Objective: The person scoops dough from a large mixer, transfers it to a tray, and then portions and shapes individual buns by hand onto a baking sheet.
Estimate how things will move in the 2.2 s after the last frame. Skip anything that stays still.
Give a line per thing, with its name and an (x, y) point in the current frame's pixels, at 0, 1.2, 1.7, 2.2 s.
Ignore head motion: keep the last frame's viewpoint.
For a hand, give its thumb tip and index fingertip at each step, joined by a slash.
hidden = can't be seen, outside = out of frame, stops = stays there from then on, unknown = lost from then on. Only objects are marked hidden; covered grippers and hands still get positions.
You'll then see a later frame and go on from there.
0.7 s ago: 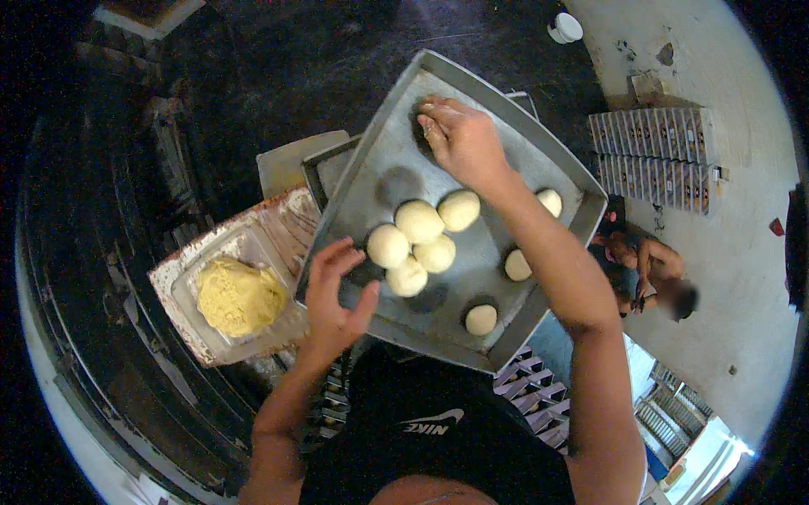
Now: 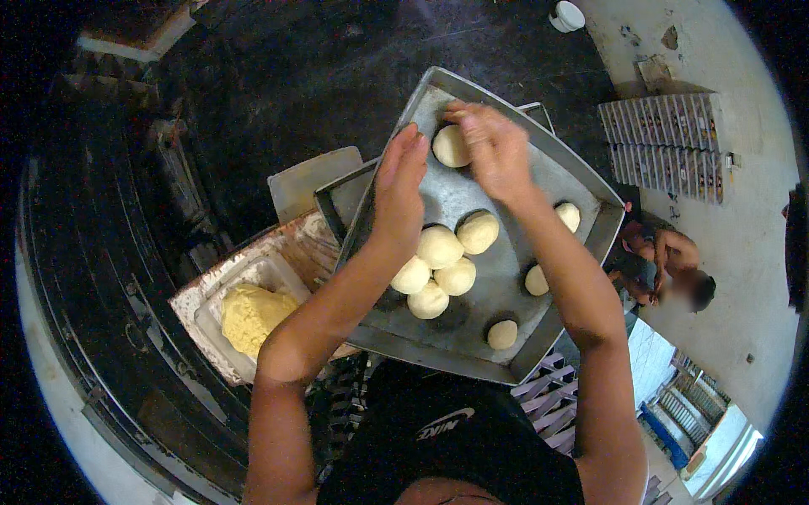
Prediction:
pale round dough ball: (478, 231) (399, 397) (290, 384) (264, 366)
left hand: (413, 141)/(416, 129) (419, 421)/(397, 407) (282, 394)/(262, 390) (258, 382)/(241, 374)
right hand: (466, 119)/(453, 118) (395, 443)/(397, 437) (268, 333)/(257, 322) (253, 349)/(254, 343)

